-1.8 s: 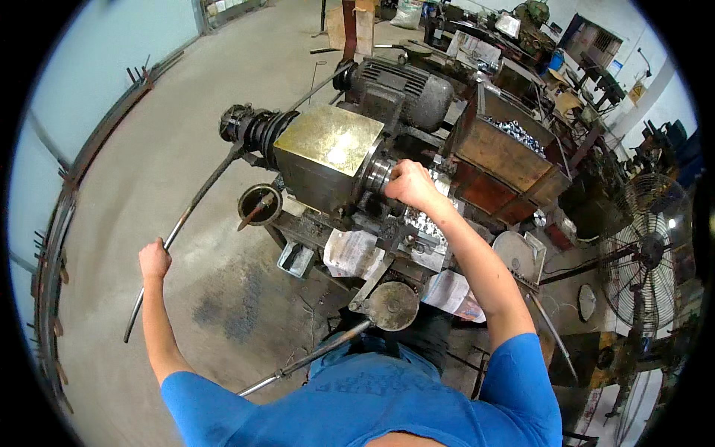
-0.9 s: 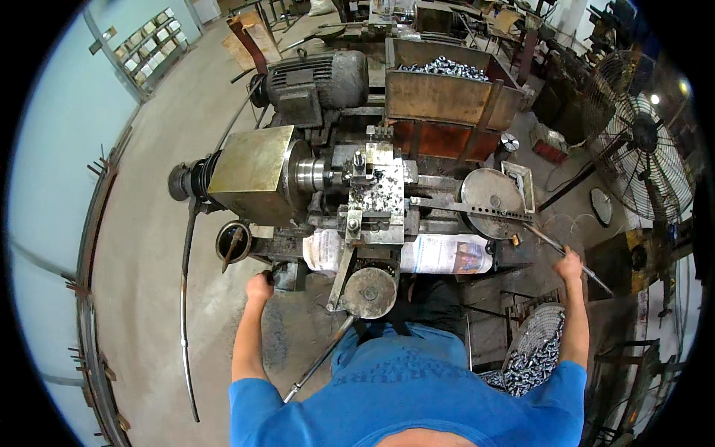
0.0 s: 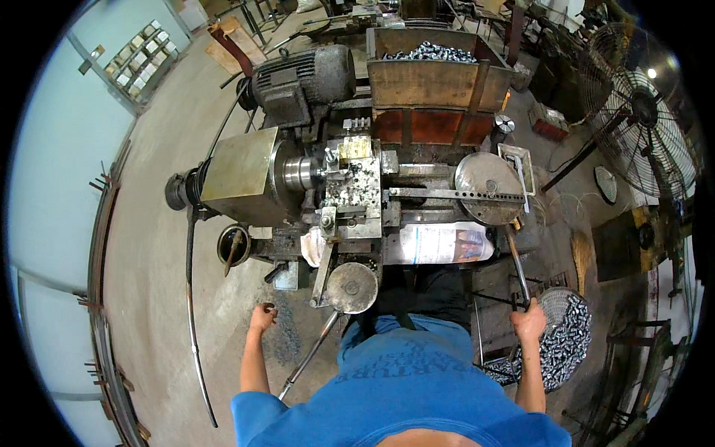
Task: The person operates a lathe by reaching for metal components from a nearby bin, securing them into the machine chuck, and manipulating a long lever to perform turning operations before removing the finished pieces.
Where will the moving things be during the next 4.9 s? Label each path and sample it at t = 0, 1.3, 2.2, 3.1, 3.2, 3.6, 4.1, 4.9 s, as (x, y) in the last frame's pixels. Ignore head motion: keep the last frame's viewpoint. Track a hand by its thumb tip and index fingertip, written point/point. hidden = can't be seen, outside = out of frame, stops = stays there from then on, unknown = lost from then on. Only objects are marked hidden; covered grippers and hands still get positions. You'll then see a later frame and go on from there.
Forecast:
long bent steel clamping lever: (190, 302) (190, 302) (202, 302) (210, 285) (210, 286) (213, 283) (214, 281) hidden
straight steel feed lever: (525, 293) (573, 238) stops
left hand: (276, 311)/(273, 306) (281, 275)/(272, 275) (215, 303)/(203, 305) (219, 295)/(220, 296) (219, 295)/(219, 296) (221, 291)/(222, 293) (221, 288)/(222, 290) (218, 279)/(218, 279)
right hand: (519, 314)/(531, 303) (518, 261)/(523, 244) (317, 189)/(317, 182) (412, 162)/(403, 133) (432, 187)/(427, 160) (537, 275)/(540, 268) (520, 309)/(530, 310) (547, 350)/(547, 349)

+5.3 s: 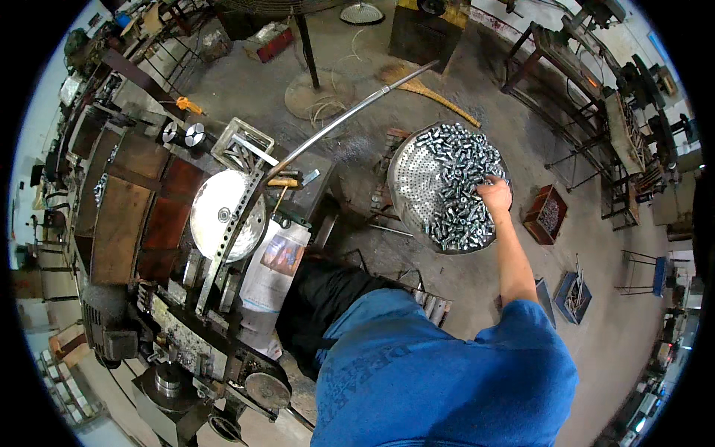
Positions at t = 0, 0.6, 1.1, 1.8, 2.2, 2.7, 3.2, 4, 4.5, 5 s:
small shiny metal workpiece: hidden hidden hidden hidden hidden (396, 159) (165, 368) (165, 363) (171, 360) (171, 360)
left hand: (242, 445)/(245, 444) outside outside outside outside outside outside outside (270, 412)/(266, 415) (272, 409)/(265, 408)
right hand: (483, 187)/(489, 177) (476, 188)/(487, 170) (432, 196)/(442, 172) (422, 178)/(423, 167) (427, 175)/(428, 167) (399, 160)/(394, 163) (184, 372)/(174, 369) (175, 374)/(172, 367) (179, 353)/(168, 350) (360, 122)/(347, 100)

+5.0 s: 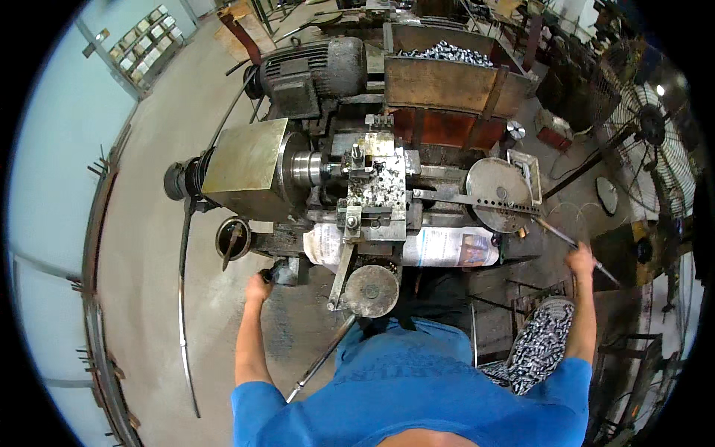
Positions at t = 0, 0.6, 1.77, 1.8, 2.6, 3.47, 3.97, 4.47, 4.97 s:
long bent steel clamping lever: (181, 291) (181, 291) (181, 291) (181, 291) (206, 296) (192, 270) (190, 277) (207, 290) (212, 292)
straight steel feed lever: (577, 247) (536, 311) (574, 245) (574, 245) (579, 249) stops
short black switch handle: (266, 276) (273, 271) (275, 270) (275, 270) hidden (280, 270) (280, 270) hidden hidden
small shiny metal workpiece: hidden hidden hidden hidden hidden hidden hidden (563, 303) (343, 166)
left hand: (270, 281)/(266, 273) (279, 326)/(276, 322) (282, 279)/(272, 279) (281, 279)/(272, 279) (222, 309)/(210, 318) (208, 290)/(206, 291) (205, 288)/(204, 289) (218, 294)/(219, 296) (226, 308)/(212, 303)
right hand: (572, 259)/(580, 241) (532, 328)/(543, 318) (570, 251)/(580, 239) (567, 252)/(578, 238) (332, 190)/(330, 182) (511, 266)/(519, 248) (536, 310)/(537, 310) (563, 303)/(562, 301) (372, 205)/(361, 184)

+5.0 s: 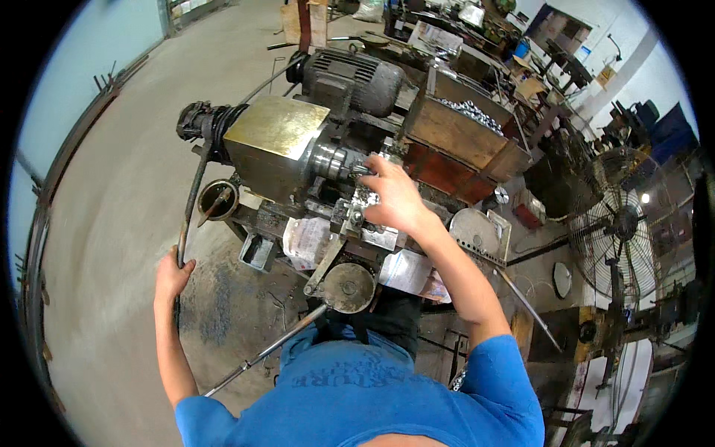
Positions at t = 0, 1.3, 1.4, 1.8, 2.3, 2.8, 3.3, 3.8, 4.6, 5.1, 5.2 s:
long bent steel clamping lever: (182, 242) (154, 236) (154, 236) (154, 236) (154, 236) (154, 236) (154, 236) (154, 236) (176, 240) (161, 228) (162, 215)
straight steel feed lever: (528, 306) (528, 306) (528, 306) (528, 307) (486, 341) (488, 339) (528, 305) stops
lathe carriage with tool post: (378, 223) (378, 223) (378, 223) (378, 223) (373, 200) (370, 199) (380, 202) stops
small shiny metal workpiece: (362, 169) (348, 169) (348, 169) (348, 169) (348, 169) (348, 169) (348, 169) (348, 169) (403, 121) hidden hidden
left hand: (191, 264)/(178, 254) (168, 249)/(162, 240) (212, 255)/(206, 247) (237, 251)/(238, 244) (211, 297)/(208, 291) (228, 262)/(223, 254) (255, 253)/(244, 255) (226, 237)/(223, 236) (188, 251)/(185, 255) (172, 243)/(171, 237) (171, 239)/(172, 237)
right hand: (377, 210)/(373, 190) (449, 204)/(460, 209) (485, 225)/(490, 230) (520, 311)/(529, 300) (479, 357)/(489, 352) (484, 349)/(494, 346) (510, 313)/(524, 301) (416, 217)/(417, 196) (405, 146)/(409, 133) (513, 279)/(517, 265) (512, 322)/(515, 317)

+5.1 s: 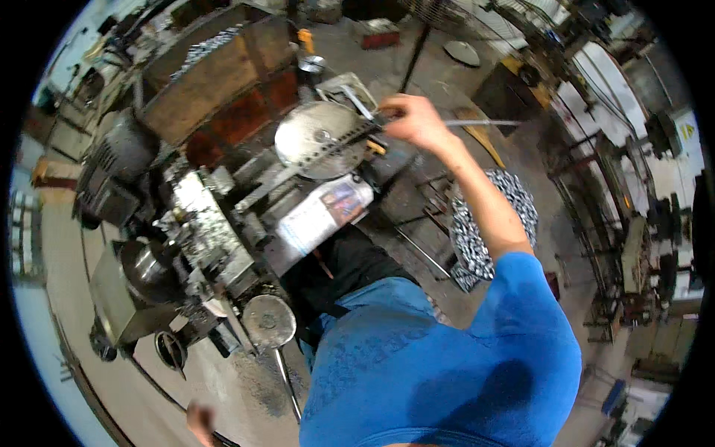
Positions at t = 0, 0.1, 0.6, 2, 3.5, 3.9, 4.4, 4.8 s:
long bent steel clamping lever: (181, 407) (172, 400) (174, 404) (191, 404) (187, 421) stops
straight steel feed lever: (456, 123) (456, 123) (456, 123) (456, 123) hidden (450, 129) (452, 153) (433, 197)
steel feed disc with perforated link: (321, 139) (321, 139) (321, 139) (321, 139) hidden (333, 127) stops
left hand: (194, 405)/(191, 401) (192, 404)/(191, 399) (192, 404)/(190, 401) (210, 408)/(201, 410) (231, 347)/(223, 347) (222, 348)/(218, 344) (248, 377)/(244, 375) (249, 374)/(245, 371)
right hand: (394, 130)/(384, 112) (446, 154)/(445, 146) (458, 206)/(462, 199) (192, 255)/(171, 249) (209, 199)/(196, 194) (393, 127)/(383, 110) (455, 163)/(458, 153) (442, 220)/(447, 203)

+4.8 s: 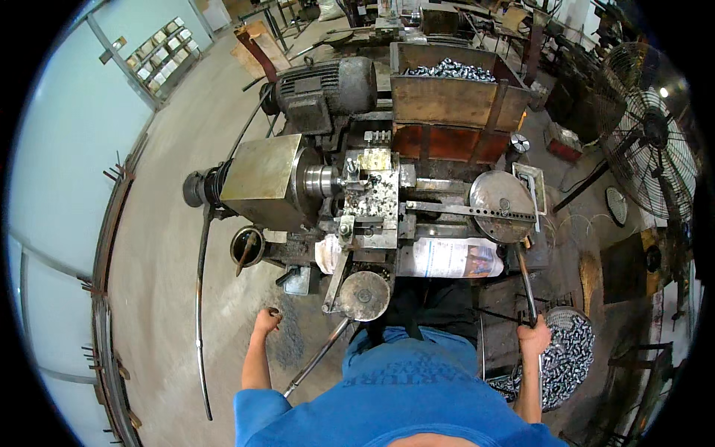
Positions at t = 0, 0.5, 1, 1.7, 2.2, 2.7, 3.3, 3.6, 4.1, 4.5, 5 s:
long bent steel clamping lever: (199, 296) (199, 296) (199, 296) (199, 296) (216, 291) (210, 278) (207, 267) (205, 269) (208, 314) stops
straight steel feed lever: (532, 307) (561, 284) (584, 257) stops
small shiny metal workpiece: hidden hidden hidden hidden hidden hidden hidden hidden (541, 275) (370, 264) (337, 239)
left hand: (280, 317)/(278, 312) (275, 287)/(269, 280) (293, 280)/(288, 280) (198, 272)/(194, 269) (228, 306)/(221, 306) (219, 284)/(219, 285) (218, 283)/(218, 283) (216, 283)/(215, 284) (251, 268)/(250, 258) (359, 259)/(379, 274) (319, 265)/(314, 248)
right hand: (526, 328)/(537, 319) (562, 292)/(570, 286) (570, 255)/(581, 243) (344, 198)/(341, 187) (345, 188)/(348, 181) (470, 164)/(471, 135) (547, 340)/(551, 339) (547, 337)/(552, 333) (537, 299)/(538, 280) (394, 303)/(371, 276) (363, 263)/(350, 244)

